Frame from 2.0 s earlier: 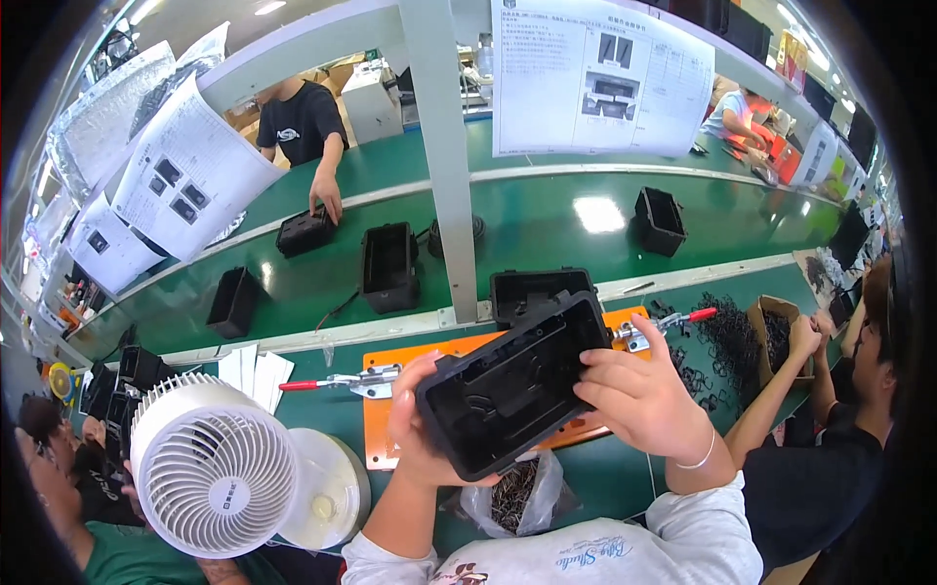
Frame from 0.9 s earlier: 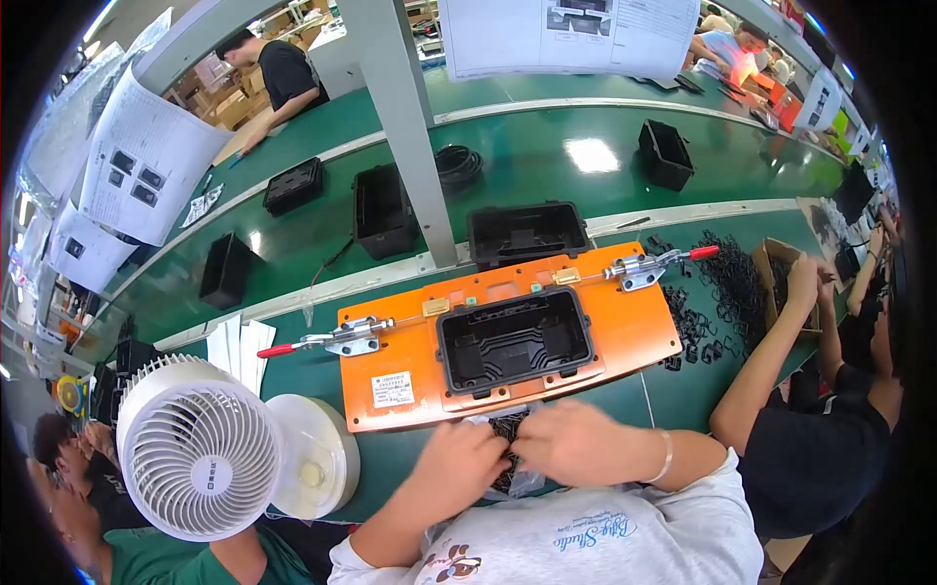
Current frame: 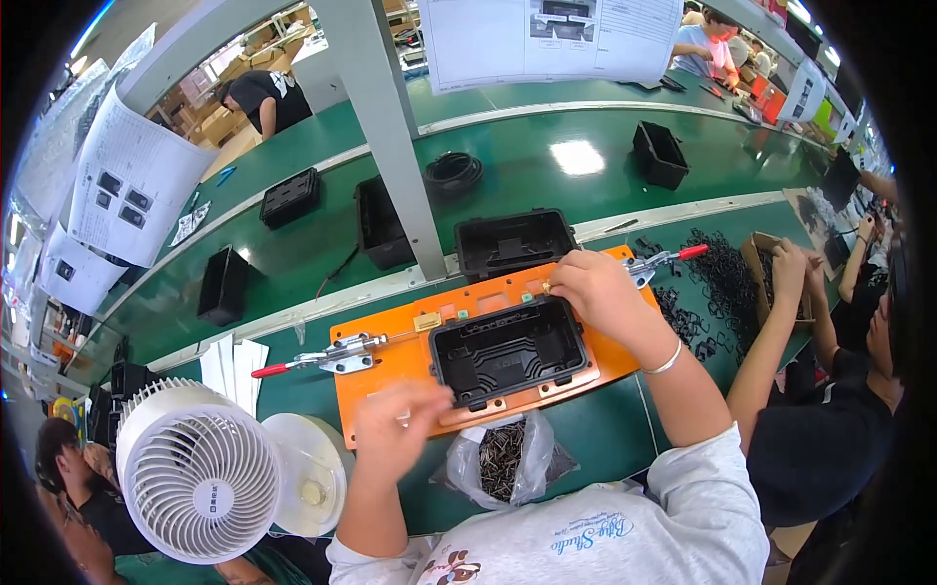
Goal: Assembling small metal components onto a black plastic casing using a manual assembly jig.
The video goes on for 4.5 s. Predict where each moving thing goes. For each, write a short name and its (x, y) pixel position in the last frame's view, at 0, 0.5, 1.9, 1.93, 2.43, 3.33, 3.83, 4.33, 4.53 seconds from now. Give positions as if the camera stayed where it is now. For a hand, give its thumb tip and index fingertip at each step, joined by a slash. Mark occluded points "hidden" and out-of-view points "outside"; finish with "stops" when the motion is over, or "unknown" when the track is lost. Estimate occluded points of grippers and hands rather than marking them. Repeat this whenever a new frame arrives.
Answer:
small black plastic latch: hidden hidden hidden hidden (589, 351) (515, 350) (558, 272) (534, 285) (533, 283)
small black plastic latch: hidden hidden hidden hidden hidden (493, 352) (431, 348) (406, 342) (406, 339)
left hand: (442, 404)/(444, 394) (427, 328)/(427, 320) (411, 337)/(408, 325) (411, 337)/(408, 325) (547, 392)/(539, 360) (469, 370)/(469, 353) (440, 360)/(428, 340) (402, 344)/(396, 329) (401, 343)/(397, 329)
right hand: (559, 294)/(559, 283) (675, 319)/(688, 300) (652, 297)/(659, 287) (654, 296)/(659, 287) (600, 352)/(586, 333) (514, 349)/(508, 335) (558, 274)/(561, 250) (537, 287)/(536, 275) (534, 290)/(537, 278)

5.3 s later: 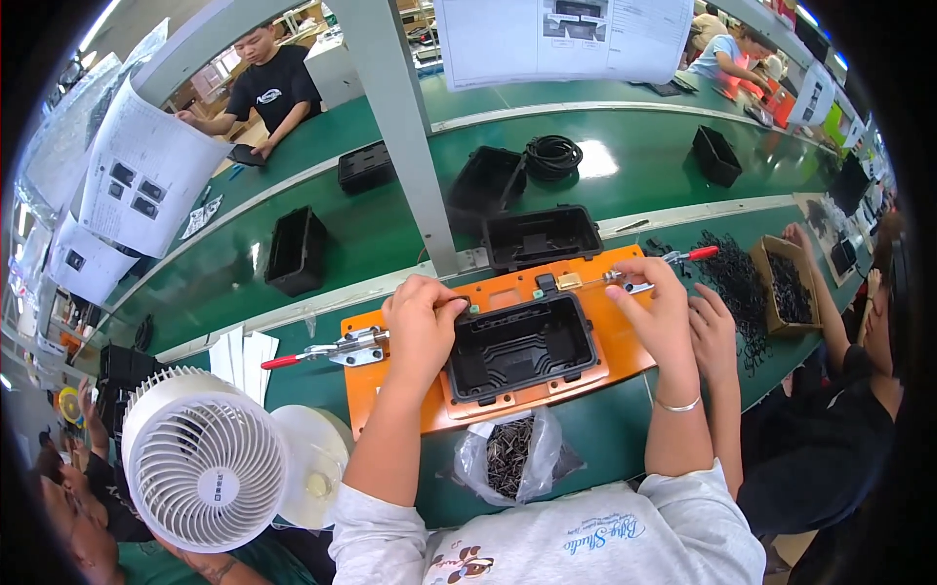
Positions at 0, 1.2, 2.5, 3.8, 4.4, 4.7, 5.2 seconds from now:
red-handled toggle clamp lever: (280, 361) (280, 361) (280, 361) (275, 343) (281, 346) stops
red-handled toggle clamp lever: (703, 253) (702, 252) (613, 257) (700, 251) stops
left hand: (459, 302)/(452, 302) (479, 302)/(450, 260) (545, 323)/(519, 266) (224, 315)/(245, 327) (233, 313)/(253, 334) stops
right hand: (609, 291)/(621, 272) (695, 242)/(693, 247) (583, 243)/(600, 255) (470, 331)/(466, 291) (472, 330)/(473, 296) (472, 310)/(478, 295) (466, 329)/(463, 287)

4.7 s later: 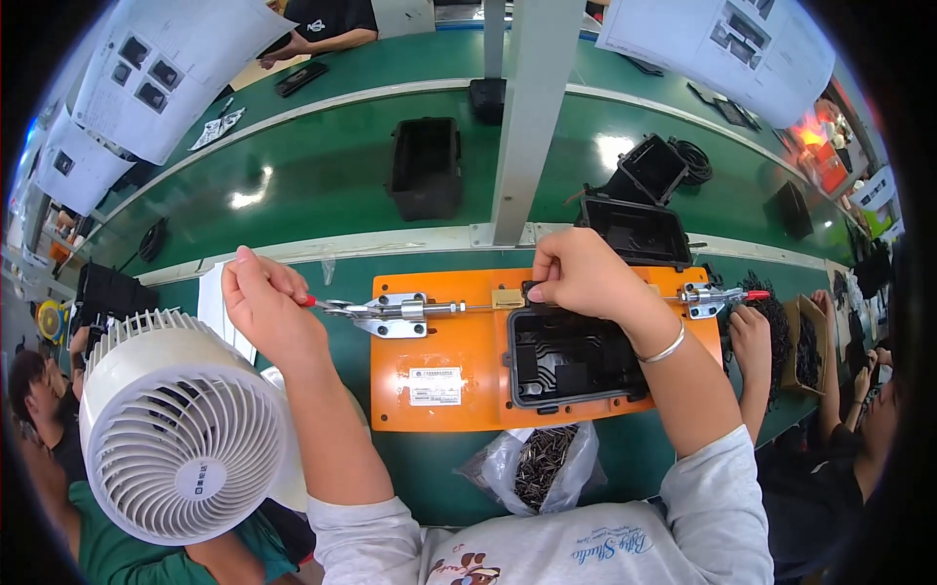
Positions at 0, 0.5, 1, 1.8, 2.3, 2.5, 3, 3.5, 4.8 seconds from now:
black plastic casing: (575, 358) (575, 358) (575, 358) (575, 358) (575, 358) (575, 358) (608, 348) (625, 277) (700, 170)
black plastic casing: (647, 171) (647, 171) (647, 171) (647, 171) (647, 171) (647, 171) (647, 171) (647, 171) (687, 215)
red-handled toggle clamp lever: (299, 300) (298, 301) (336, 274) (353, 281) (288, 310) stops
small black plastic latch: hidden hidden hidden hidden hidden hidden (676, 268) (693, 216) hidden
small black plastic latch: (533, 292) (532, 294) (533, 295) (541, 296) (527, 290) (527, 290) (512, 260) (516, 206) hidden
left hand: (239, 245)/(264, 279) (240, 249)/(262, 280) (346, 244)/(350, 263) (370, 239)/(371, 275) (237, 267)/(236, 275) (425, 290)/(394, 284) (515, 344)/(484, 354) (518, 293)/(501, 297) (545, 313)/(529, 306)
right hand: (533, 295)/(545, 280) (528, 317)/(534, 268) (531, 319)/(534, 274) (545, 293)/(551, 285) (540, 279)/(545, 269) (616, 281)/(646, 265) (685, 338)/(709, 345) (713, 283)/(739, 305) (609, 209)/(620, 208)

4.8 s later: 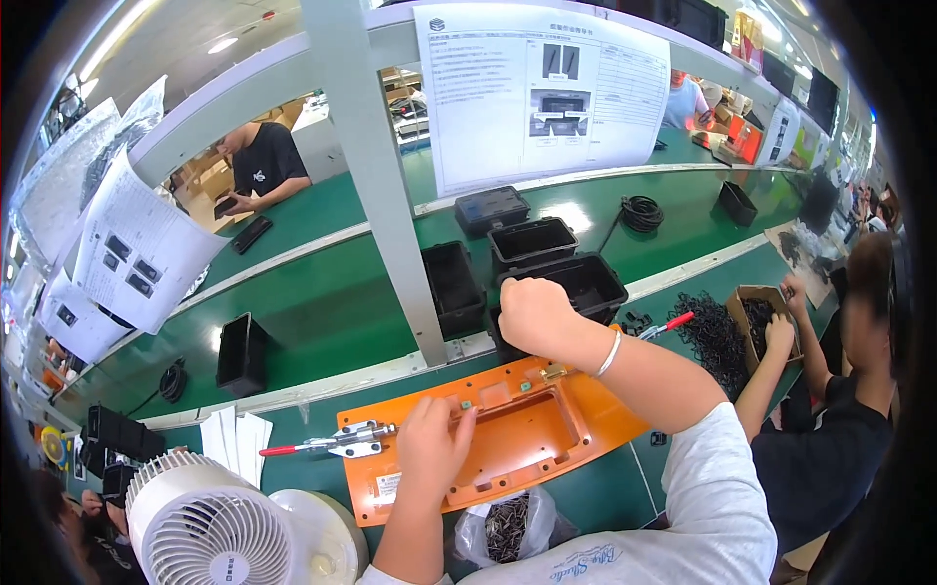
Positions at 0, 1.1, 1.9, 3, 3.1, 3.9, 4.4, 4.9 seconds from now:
black plastic casing: (451, 287) (502, 215) (479, 435) (506, 436) stops
black plastic casing: (568, 294) (545, 299) stops
small black plastic latch: hidden hidden hidden hidden (664, 408) (612, 425) (513, 429) (517, 410)
small black plastic latch: hidden hidden hidden hidden hidden (465, 481) (469, 449) (462, 434)
left hand: (472, 413)/(457, 411) (483, 415)/(451, 395) (492, 496)/(396, 430) (497, 498)/(455, 440) (495, 500)/(451, 442) (481, 482)/(466, 467) (487, 463)/(467, 430) (463, 442)/(451, 410)
right hand: (507, 312)/(517, 307) (515, 182)/(521, 179) (532, 476)/(508, 463) (661, 408)/(674, 390) (656, 417)/(669, 395) (619, 421)/(612, 398) (525, 423)/(493, 416) (538, 408)/(514, 390)

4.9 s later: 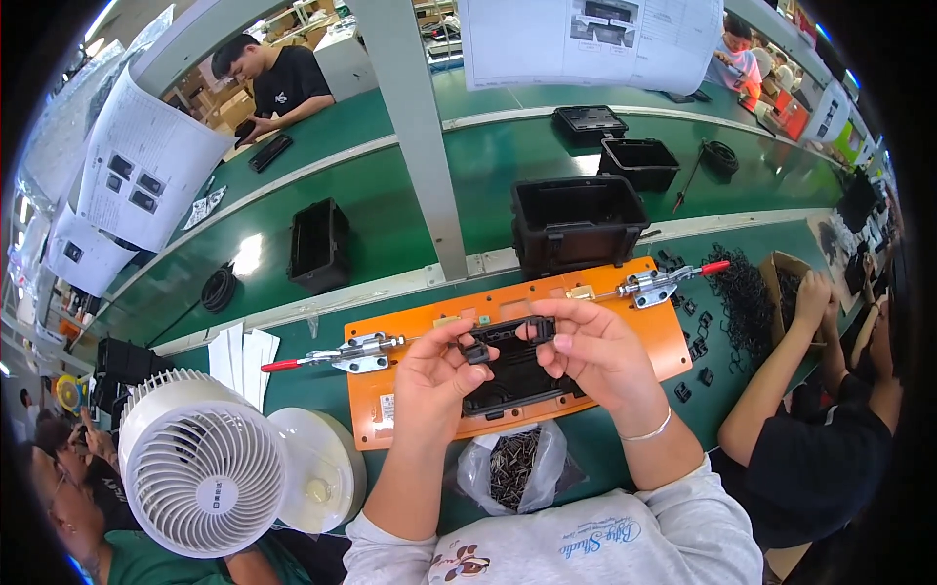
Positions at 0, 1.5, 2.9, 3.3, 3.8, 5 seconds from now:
small black plastic latch: (539, 331) (545, 391) (559, 288) stops
small black plastic latch: (476, 352) hidden (442, 313) (453, 311) (471, 309) (467, 315)
left hand: (476, 362)/(466, 324) (523, 406)/(525, 399) (439, 317)/(438, 298) (452, 315)/(458, 299) (469, 313)/(468, 303) (489, 479)/(500, 474)
right hand: (562, 330)/(538, 307) (548, 384)/(536, 379) (555, 293)/(558, 282) (557, 297)/(557, 285) (561, 292)/(559, 281) (525, 474)/(523, 470)

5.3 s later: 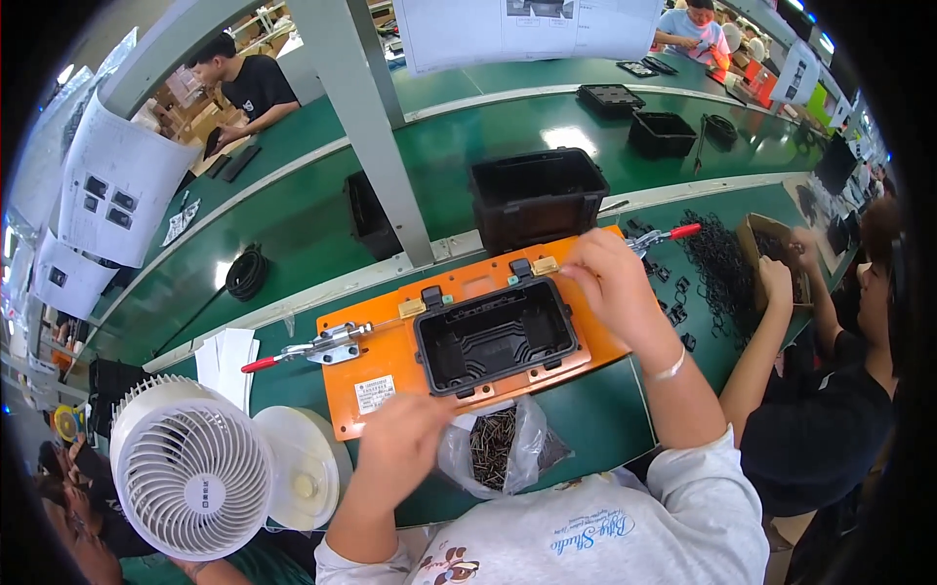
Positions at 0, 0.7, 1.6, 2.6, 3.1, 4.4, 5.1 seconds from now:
red-handled toggle clamp lever: (259, 364) (259, 364) (259, 364) (252, 353) (251, 348) (351, 319) (258, 355)
red-handled toggle clamp lever: (685, 231) (685, 231) (579, 244) (684, 233) stops
left hand: (443, 418)/(449, 409) (418, 319)/(415, 307) (531, 303)/(507, 258) (211, 340)/(220, 335) (194, 330)/(219, 341) (376, 288)/(366, 313) (215, 348)/(223, 340)
right hand: (573, 272)/(575, 268) (627, 270)/(631, 245) (543, 236)/(575, 246) (442, 301)/(445, 284) (439, 303)/(445, 290) (446, 299)/(449, 284) (447, 296)/(454, 284)

